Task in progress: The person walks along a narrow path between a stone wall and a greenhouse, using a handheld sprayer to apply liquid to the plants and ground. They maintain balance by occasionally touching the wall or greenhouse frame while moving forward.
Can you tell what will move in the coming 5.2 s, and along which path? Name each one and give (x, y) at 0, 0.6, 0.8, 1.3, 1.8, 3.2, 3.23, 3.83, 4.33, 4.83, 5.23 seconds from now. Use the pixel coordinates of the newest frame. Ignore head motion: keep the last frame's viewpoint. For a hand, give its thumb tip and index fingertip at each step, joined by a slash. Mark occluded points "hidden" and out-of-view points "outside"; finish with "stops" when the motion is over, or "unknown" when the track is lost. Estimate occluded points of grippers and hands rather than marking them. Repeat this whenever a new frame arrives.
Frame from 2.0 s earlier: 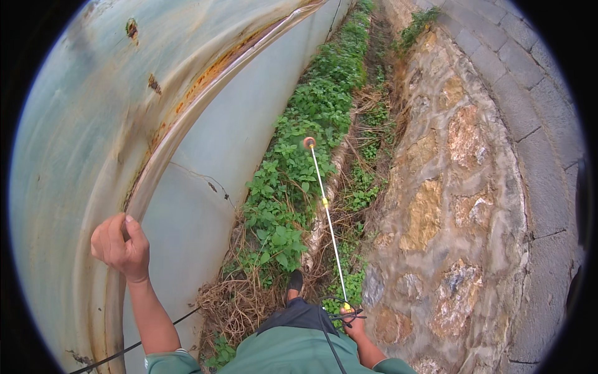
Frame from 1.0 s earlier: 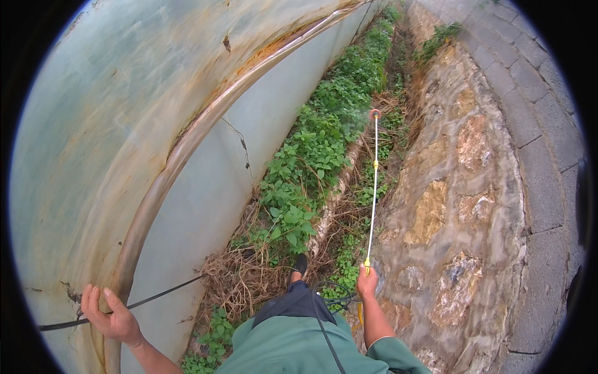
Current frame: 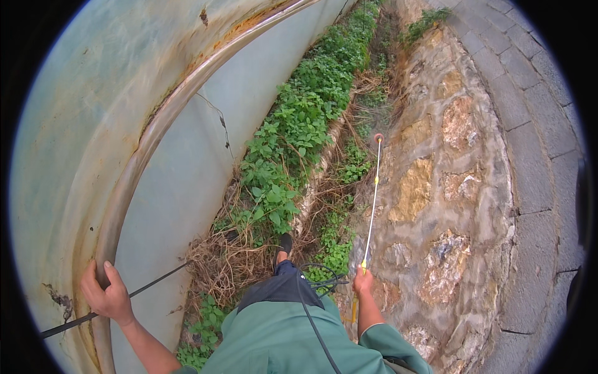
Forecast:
white spray wand with yellow fittings and red nozzle: (377, 180) (368, 188) (371, 183) (387, 186) (354, 224) (304, 201) (302, 205) (336, 231) (358, 245) (330, 216) (286, 214)
left hand: (103, 265)/(92, 262) (103, 262)/(94, 257) (104, 263)/(94, 259) (103, 264)/(92, 259) (103, 258)/(91, 254) (204, 364)/(202, 360) (205, 363)/(202, 359) outside outside (131, 365)/(125, 361) outside
right hand: (359, 265)/(359, 273) (352, 276)/(353, 283) (353, 270)/(352, 278) (353, 275)/(349, 284) (333, 308)/(329, 316) (307, 320)/(307, 327) (306, 322)/(306, 329) (319, 335)/(318, 341) (328, 338)/(326, 343) (318, 318)/(315, 325) (301, 327)/(303, 332)

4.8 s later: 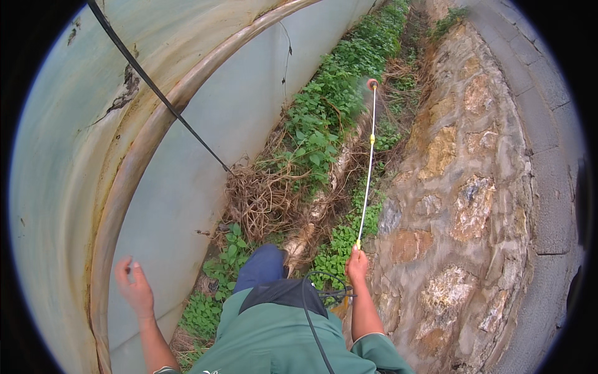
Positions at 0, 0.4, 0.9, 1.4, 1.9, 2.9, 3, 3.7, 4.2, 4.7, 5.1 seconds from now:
white spray wand with yellow fittings and red nozzle: (372, 139) (333, 137) (315, 171) (325, 239) (309, 234) (313, 265) (311, 262) (296, 235) (359, 190) (384, 161) (420, 176)
left hand: (134, 268)/(129, 263) (95, 271)/(87, 267) (97, 268)/(88, 263) (105, 259)/(92, 255) (113, 260)/(95, 252) (110, 255)/(93, 247) (111, 254)/(94, 246) (114, 254)/(95, 243) stops
right hand: (356, 247)/(351, 257) (337, 256)/(337, 265) (319, 292)/(322, 298) (318, 349)/(318, 349) (303, 338)/(307, 342) (290, 361)/(292, 364) (287, 352)/(287, 357) (279, 337)/(281, 340) (304, 305)/(304, 306) (323, 290)/(320, 292) (336, 297)/(333, 299)

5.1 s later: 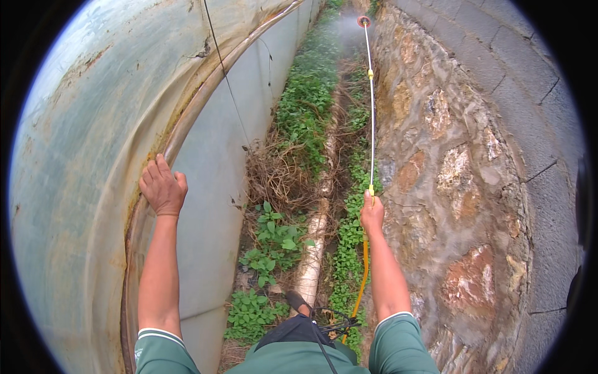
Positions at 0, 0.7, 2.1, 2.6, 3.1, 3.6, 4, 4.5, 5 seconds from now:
white spray wand with yellow fittings and red nozzle: (371, 75) (385, 187) (376, 207) (383, 223) (367, 241) (306, 283) (289, 272) (314, 253) (329, 244)
left hand: (173, 172)/(158, 155) (174, 172)/(159, 153) (174, 171)/(159, 153) (178, 173)/(159, 151) (111, 333)/(96, 326) (119, 358)/(114, 354) (121, 359)/(118, 357) stops
right hand: (367, 192)/(367, 202) (374, 285)/(372, 294) (369, 299)/(366, 310) (373, 318)/(373, 327) (368, 340)/(368, 349) (355, 373)/outside (346, 365)/(349, 365) (332, 344)/(331, 352) (333, 332)/(330, 341)

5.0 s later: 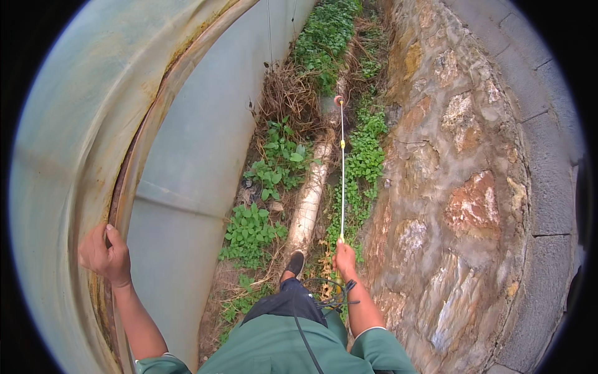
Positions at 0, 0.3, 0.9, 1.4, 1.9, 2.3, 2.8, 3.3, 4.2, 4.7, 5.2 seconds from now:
white spray wand with yellow fittings and red nozzle: (343, 144) (346, 118) (349, 173) (298, 259) (314, 251) (376, 240) (345, 299) (336, 282) (343, 347) (325, 325) (344, 331)
left hand: (104, 226)/(103, 223) (108, 225)/(107, 223) (123, 354)/(115, 351) (127, 351)/(119, 349) (125, 349)/(117, 348) (124, 347)/(116, 346) (126, 341)/(116, 339) (126, 337)/(113, 333) (136, 341)/(116, 332) outside outside
right hand: (340, 240)/(336, 252) (341, 242)/(337, 253) (350, 293)/(349, 301) (345, 350)/(348, 355) (334, 349)/(333, 355) (342, 330)/(339, 336) (327, 370)/outside (321, 363)/(319, 368) outside outside outside

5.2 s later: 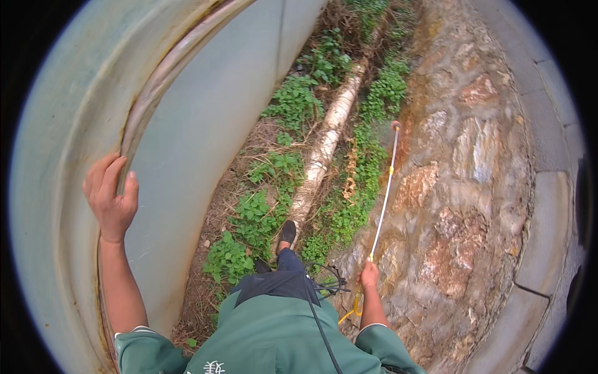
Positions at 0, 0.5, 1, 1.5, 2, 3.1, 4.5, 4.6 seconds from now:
white spray wand with yellow fittings and red nozzle: (392, 171) (354, 183) (318, 156) (283, 173) (301, 123) (299, 245) (335, 300) (339, 295)
left hand: (125, 173)/(121, 157) (130, 171)/(127, 161) (129, 183)/(123, 172) (98, 311)/(89, 307) (103, 310)/(98, 308) (98, 295)/(96, 294) (99, 289)/(93, 283) (102, 300)/(94, 290)
right hand: (367, 261)/(362, 271) (345, 284)/(342, 294) (336, 273)/(334, 283) (323, 271)/(329, 277) (319, 225)/(325, 233) (303, 343)/(304, 345) (300, 366)/(298, 369) (304, 361)/(301, 365)

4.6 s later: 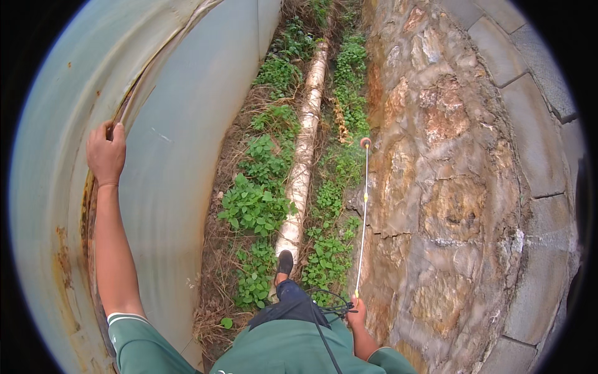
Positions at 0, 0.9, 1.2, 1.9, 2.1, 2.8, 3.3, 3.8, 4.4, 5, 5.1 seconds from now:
white spray wand with yellow fittings and red nozzle: (365, 198) (290, 204) (275, 215) (273, 259) (285, 231) (288, 287) (279, 314) (291, 311) (302, 327) (333, 330) (324, 341)
left hand: (116, 128)/(110, 127) (119, 371)/(111, 371) (123, 370)/(117, 369) (121, 367)/(116, 366) (120, 366)/(115, 365) (118, 362)/(113, 360) (120, 364)/(114, 363) (120, 364)/(113, 360) outside stops
right hand: (354, 297)/(352, 306) (327, 309)/(328, 317) (318, 312)/(322, 319) (310, 347)/(314, 347) (307, 333)/(311, 336) (309, 367)/(311, 371) outside outside outside outside outside

